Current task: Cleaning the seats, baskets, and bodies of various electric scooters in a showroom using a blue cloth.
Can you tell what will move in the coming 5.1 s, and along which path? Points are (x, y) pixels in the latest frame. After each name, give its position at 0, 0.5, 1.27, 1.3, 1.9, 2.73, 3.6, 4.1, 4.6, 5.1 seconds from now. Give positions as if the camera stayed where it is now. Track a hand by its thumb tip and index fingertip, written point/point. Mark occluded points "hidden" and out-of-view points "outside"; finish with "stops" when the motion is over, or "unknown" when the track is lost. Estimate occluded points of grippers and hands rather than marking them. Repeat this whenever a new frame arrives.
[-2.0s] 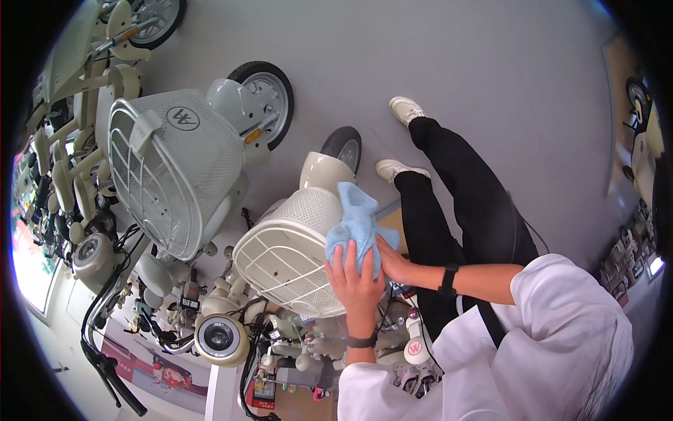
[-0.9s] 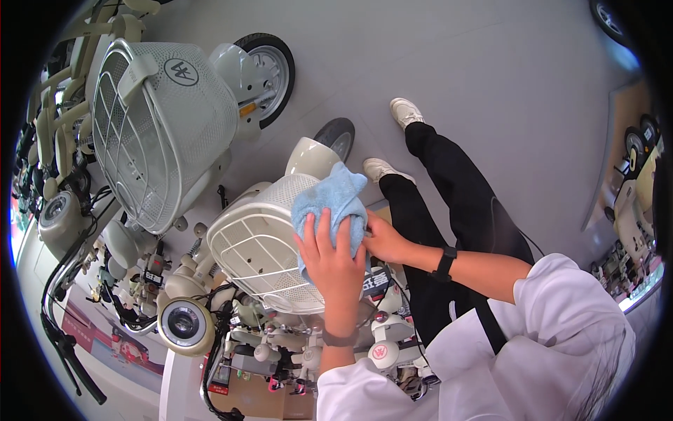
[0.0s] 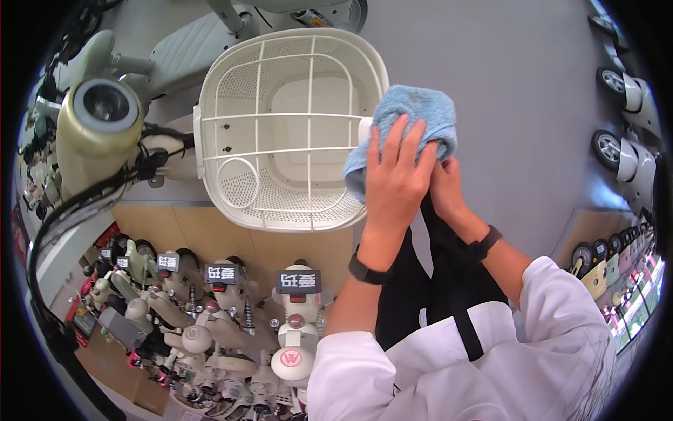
light blue cloth: (408, 132) (401, 160) (305, 170) (305, 173) (293, 189) (318, 186) (325, 183) (394, 165) (355, 94) (356, 99)
left hand: (424, 155)/(430, 140) (405, 197)/(404, 188) (306, 192)/(287, 186) (307, 183)/(285, 183) (301, 193)/(293, 188) (330, 186)/(316, 186) (351, 192)/(335, 194) (397, 169)/(378, 169) (344, 105)/(338, 93) (331, 110)/(320, 99)
right hand: (422, 151)/(414, 147) (425, 186)/(429, 162) (302, 230)/(279, 223) (300, 233)/(278, 223) (326, 209)/(290, 216) (348, 202)/(315, 205) (382, 202)/(350, 207) (421, 154)/(400, 154) (372, 104)/(356, 95) (357, 101)/(341, 92)

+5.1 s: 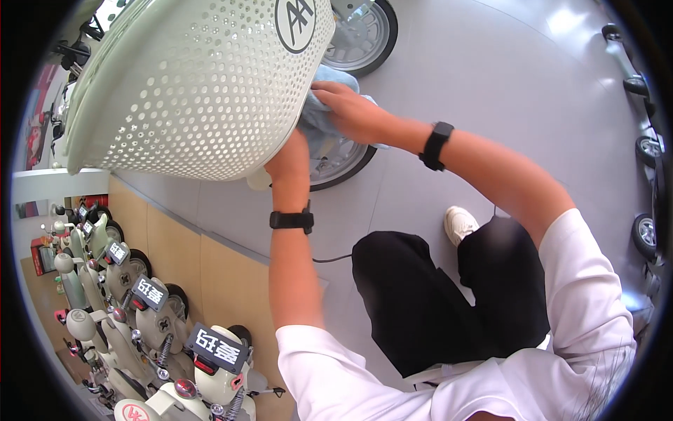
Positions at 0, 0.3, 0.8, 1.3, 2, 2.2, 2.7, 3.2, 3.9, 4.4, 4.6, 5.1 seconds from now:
light blue cloth: (328, 111) (318, 116) (299, 112) (292, 118) (289, 125) (299, 108) (302, 111) (288, 112) (308, 113) (288, 108) (292, 107) (308, 126)
left hand: (289, 116)/(276, 95) (275, 116)/(262, 100) (267, 93)/(254, 86) (255, 116)/(236, 104) (233, 112)/(225, 111) (270, 91)/(260, 88) (256, 104)/(243, 99) (248, 94)/(237, 94) (267, 111)/(247, 102) (261, 85)/(257, 84) (266, 91)/(257, 85) (299, 151)/(267, 144)
right hand: (331, 114)/(308, 95) (304, 121)/(295, 97) (303, 98)/(309, 97) (267, 122)/(271, 101) (261, 129)/(267, 106) (304, 107)/(311, 97) (290, 120)/(295, 98) (280, 110)/(290, 96) (296, 142)/(301, 109) (288, 86)/(298, 95) (296, 99)/(303, 94) (314, 158)/(306, 136)

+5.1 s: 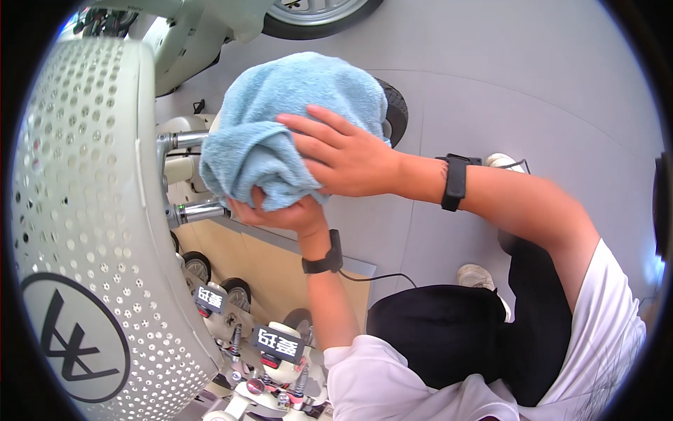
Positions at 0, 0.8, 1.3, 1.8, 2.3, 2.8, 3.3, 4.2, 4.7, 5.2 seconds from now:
light blue cloth: (289, 128) (269, 191) (275, 199) (261, 125) (270, 111) (251, 102) (244, 92) (271, 108) (262, 105) (281, 109)
left hand: (291, 168)/(239, 184) (272, 191)/(257, 190) (265, 228)/(247, 238) (200, 145)/(180, 143) (207, 134)/(187, 130) (209, 92)/(208, 91) (209, 95)/(210, 99) (255, 160)/(212, 159) (219, 133)/(196, 126) (271, 163)/(226, 161)
right hand: (315, 171)/(290, 150) (282, 214)/(250, 218) (316, 205)/(297, 196) (252, 165)/(232, 118) (277, 159)/(268, 110) (244, 106)/(269, 88) (239, 78)/(262, 85) (290, 174)/(265, 106) (261, 142)/(260, 87) (299, 171)/(280, 120)

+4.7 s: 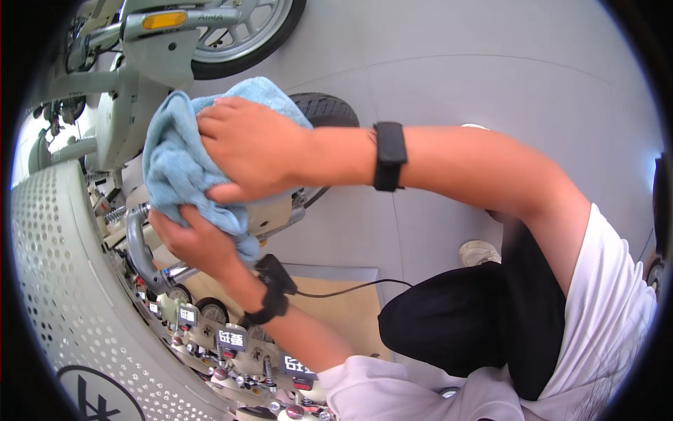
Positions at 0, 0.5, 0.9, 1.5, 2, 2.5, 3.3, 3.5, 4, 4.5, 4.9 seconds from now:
light blue cloth: (210, 158) (226, 158) (205, 155) (272, 109) (208, 167) (219, 143) (496, 78) (613, 145) hidden hidden hidden
left hand: (180, 196)/(160, 194) (233, 213)/(193, 222) (175, 179)/(158, 178) (290, 119)/(271, 94) (179, 212)/(164, 215) (232, 173)/(205, 178) (490, 142)/(470, 100) (594, 217)/(602, 156) unknown
right hand: (218, 195)/(203, 142) (261, 211)/(228, 170) (210, 172)/(207, 142) (308, 119)/(296, 100) (200, 203)/(187, 167) (249, 173)/(228, 148) (542, 138)/(523, 104) (633, 228)/(623, 183) unknown

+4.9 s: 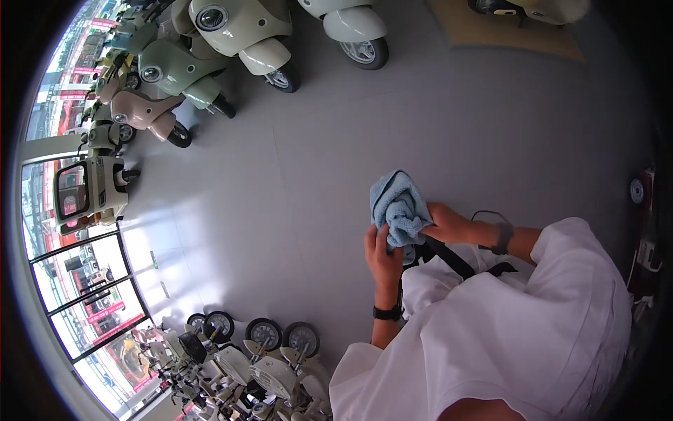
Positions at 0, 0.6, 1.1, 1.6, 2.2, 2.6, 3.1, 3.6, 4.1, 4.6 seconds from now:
light blue cloth: (400, 208) (366, 14) outside outside outside outside outside outside outside outside
left hand: (398, 241)/(387, 224) (344, 38)/(342, 14) outside outside outside outside outside outside outside outside
right hand: (416, 230)/(410, 218) (377, 31)/(379, 19) outside outside outside outside outside outside outside outside

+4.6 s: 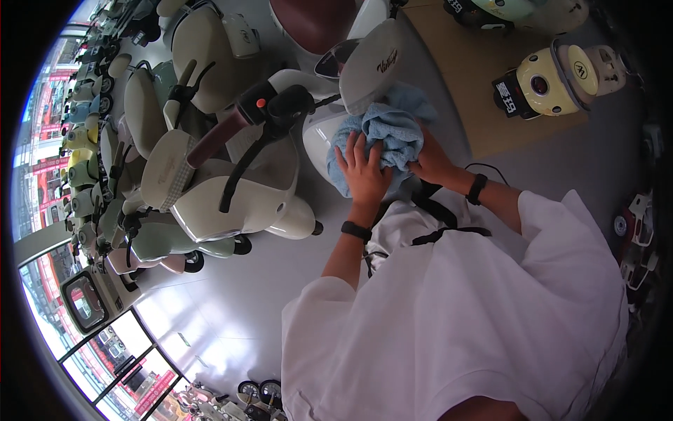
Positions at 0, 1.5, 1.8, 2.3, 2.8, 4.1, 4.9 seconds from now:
light blue cloth: (383, 137) (390, 175) (471, 248) (523, 335) (533, 367) (526, 397) (526, 393)
left hand: (384, 165)/(379, 143) (378, 196)/(382, 181) (454, 256)/(467, 246) (514, 330)/(523, 331) (536, 359)/(538, 363) (527, 395)/(527, 397) (528, 391)/(528, 391)
right hand: (404, 161)/(405, 121) (396, 195)/(398, 184) (467, 265)/(473, 257) (515, 346)/(520, 341) (531, 369)/(532, 369) (525, 397)/(522, 397) (526, 392)/(523, 393)

